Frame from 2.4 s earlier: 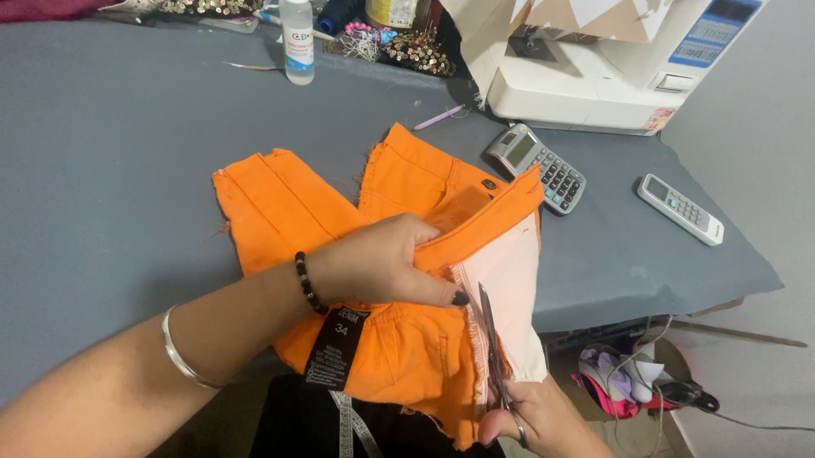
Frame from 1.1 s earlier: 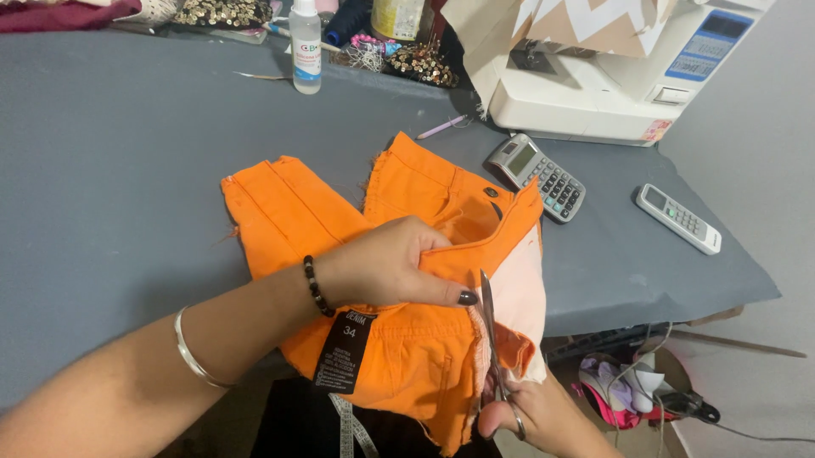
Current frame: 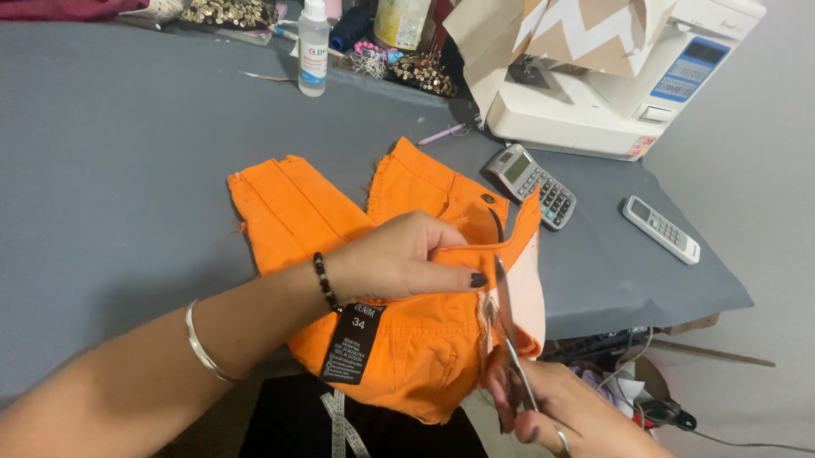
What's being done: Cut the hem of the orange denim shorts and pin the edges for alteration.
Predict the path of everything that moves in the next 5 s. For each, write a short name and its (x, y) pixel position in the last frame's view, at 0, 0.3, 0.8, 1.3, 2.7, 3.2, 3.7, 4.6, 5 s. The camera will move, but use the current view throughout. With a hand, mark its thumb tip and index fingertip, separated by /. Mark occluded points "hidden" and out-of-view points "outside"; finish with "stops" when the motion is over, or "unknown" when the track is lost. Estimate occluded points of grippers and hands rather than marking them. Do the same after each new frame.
metal scissors: (509, 350) (493, 340) (491, 343) (495, 336) (498, 320) (497, 312) (496, 306) (494, 292) (490, 289)
left hand: (484, 282)/(457, 290) (476, 288)/(447, 287) (475, 287)/(482, 282) (475, 288)/(484, 278) (470, 265)/(468, 269) (467, 247)/(443, 266) (465, 241)/(460, 256) (466, 249)/(453, 265) (463, 240)/(457, 237)
right hand: (526, 406)/(508, 413) (497, 393)/(482, 381) (489, 397)/(491, 388) (483, 388)/(499, 380) (512, 389)/(492, 366) (504, 374)/(499, 362) (500, 371)/(500, 359) (512, 371)/(496, 345) (495, 360)/(494, 341)

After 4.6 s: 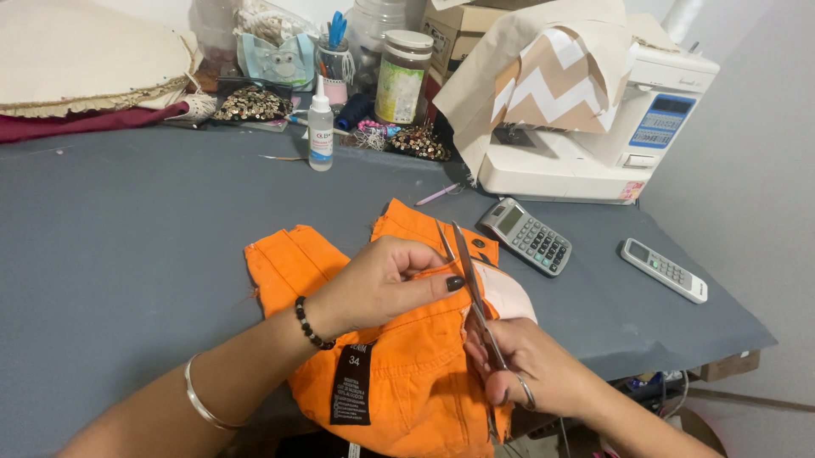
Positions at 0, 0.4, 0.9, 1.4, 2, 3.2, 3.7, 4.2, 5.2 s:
orange denim shorts: (397, 333) (394, 333) (391, 338) (394, 336) (420, 341) (328, 166) (339, 204) (232, 197) (234, 202)
metal scissors: (480, 316) (480, 315) (473, 313) (499, 326) (584, 311) (611, 250) stops
left hand: (457, 281)/(447, 297) (454, 273)/(449, 272) (453, 295)/(476, 284) (450, 297)/(466, 279) (432, 291)/(450, 288) outside (409, 99)/(409, 78) outside (150, 190)/(160, 191)
right hand: (499, 385)/(493, 371) (489, 380)/(493, 368) (494, 380)/(495, 370) (506, 403)/(514, 386) (625, 331)/(599, 301) (459, 147)/(449, 141) (410, 158)/(402, 146) (421, 165)/(411, 167) (411, 178)/(404, 155)

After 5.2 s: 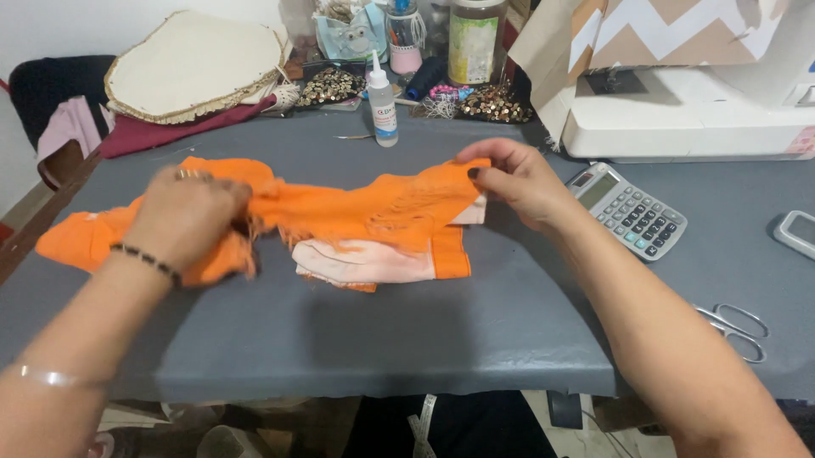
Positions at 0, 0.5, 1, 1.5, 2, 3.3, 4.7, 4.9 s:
orange denim shorts: (293, 214) (247, 215) (235, 215) (241, 216) (249, 217) (267, 213) (241, 213) (239, 213)
left hand: (229, 205)/(238, 204) (416, 241)/(414, 196) (375, 188)/(382, 178) (383, 211)/(389, 202) (437, 256)/(420, 229) (386, 217)/(412, 192) (416, 216)/(426, 197) (419, 222)/(431, 205)
right hand: (473, 174)/(464, 147) (459, 180)/(451, 144) (457, 175)/(460, 137) (455, 185)/(453, 171) (453, 206)/(451, 191) (456, 212)/(457, 195) (435, 216)/(442, 201) (430, 215)/(429, 198)

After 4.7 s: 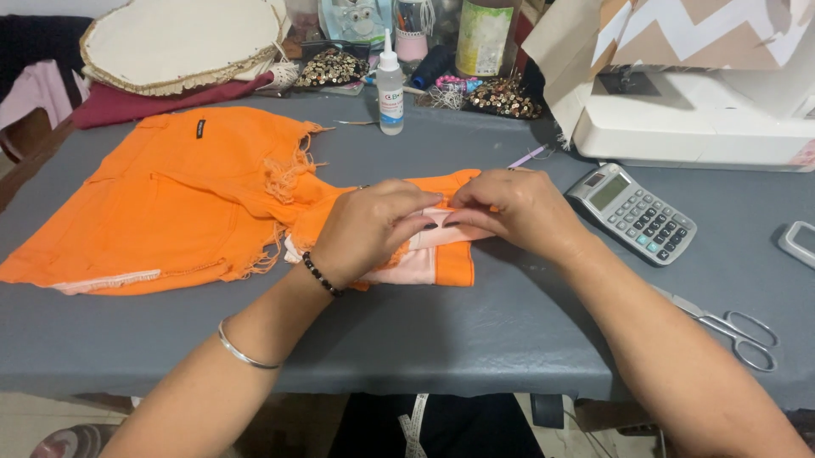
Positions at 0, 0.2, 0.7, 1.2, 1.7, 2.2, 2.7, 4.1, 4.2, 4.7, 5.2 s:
orange denim shorts: (242, 206) (240, 206) (247, 205) (233, 203) (217, 206) (222, 202) (228, 202) (235, 195) stops
sequined heart-shaped pincushion: (504, 98) (504, 98) (504, 98) (504, 98) (479, 94) (475, 121) (480, 144) (492, 133) stops
left hand: (428, 219)/(440, 199) (432, 225)/(445, 207) (410, 215)/(426, 188) (435, 226)/(440, 215) (431, 234)/(437, 223) (433, 231)/(440, 221) (439, 235)/(446, 227) (431, 216)/(439, 217) stops
right hand: (449, 219)/(457, 204) (444, 219)/(444, 200) (455, 208)/(455, 199) (454, 218)/(453, 210) (501, 117)/(488, 90) (498, 133)/(488, 114) (496, 115)/(486, 108) (472, 226)/(475, 220) (470, 226)/(473, 219) (461, 227)/(473, 222) (466, 219)/(471, 216)

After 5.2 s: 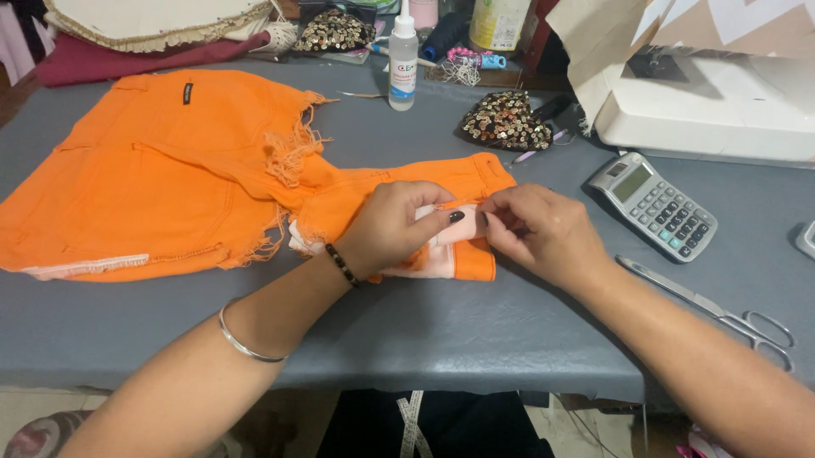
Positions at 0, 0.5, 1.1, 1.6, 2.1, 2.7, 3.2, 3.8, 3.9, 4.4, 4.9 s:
left hand: (450, 213)/(459, 210) (452, 214)/(463, 210) (448, 221)/(465, 220) (419, 222)/(448, 173) (393, 128)/(408, 125) (399, 148)/(411, 126) (400, 167)/(415, 141) (398, 171)/(412, 155) (390, 164)/(407, 146) (448, 207)/(452, 178) (436, 189)/(447, 179)
right hand: (484, 215)/(489, 212) (490, 219)/(484, 214) (480, 222)/(476, 222) (503, 194)/(507, 187) (501, 196)/(502, 183) (455, 204)/(463, 160) (466, 197)/(473, 187) (465, 191)/(467, 182) (467, 187)/(469, 182) (464, 196)/(461, 190) (463, 199)/(461, 191)

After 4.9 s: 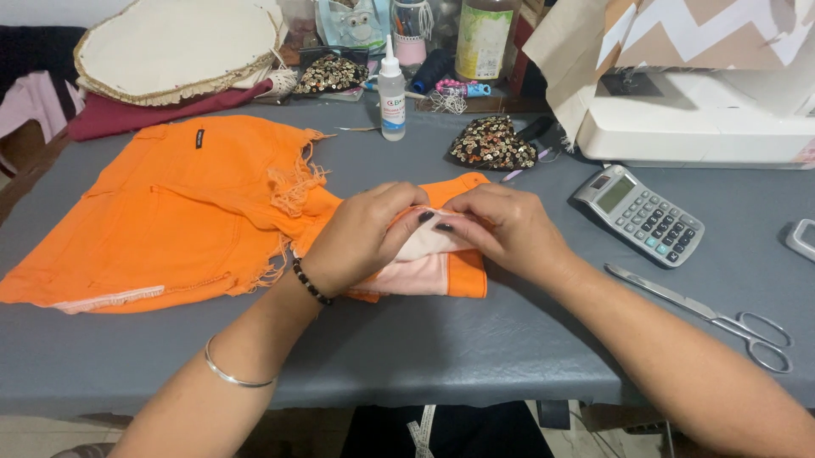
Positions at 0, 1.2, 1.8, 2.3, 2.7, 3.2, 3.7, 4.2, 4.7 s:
orange denim shorts: (248, 216) (221, 222) (207, 232) (191, 226) (188, 226) (193, 226) (212, 226) (230, 228) (231, 225)
small sewing pin: hidden hidden hidden (433, 233) (427, 224) (419, 220) (429, 221) (433, 220) (437, 220)
left hand: (422, 213)/(432, 204) (410, 216)/(419, 219) (406, 216)/(415, 213) (397, 216)/(408, 214) (397, 216)/(409, 215) (406, 221)/(415, 213) (408, 220)/(412, 211) (411, 221)/(421, 213) (409, 218)/(422, 210)
right hand: (447, 222)/(445, 214) (479, 116)/(475, 115) (470, 107)/(472, 104) (443, 235)/(442, 226) (437, 225)/(442, 222) (435, 226)/(426, 219) (441, 229)/(442, 221) (441, 230)/(438, 222) (441, 239)/(440, 198)

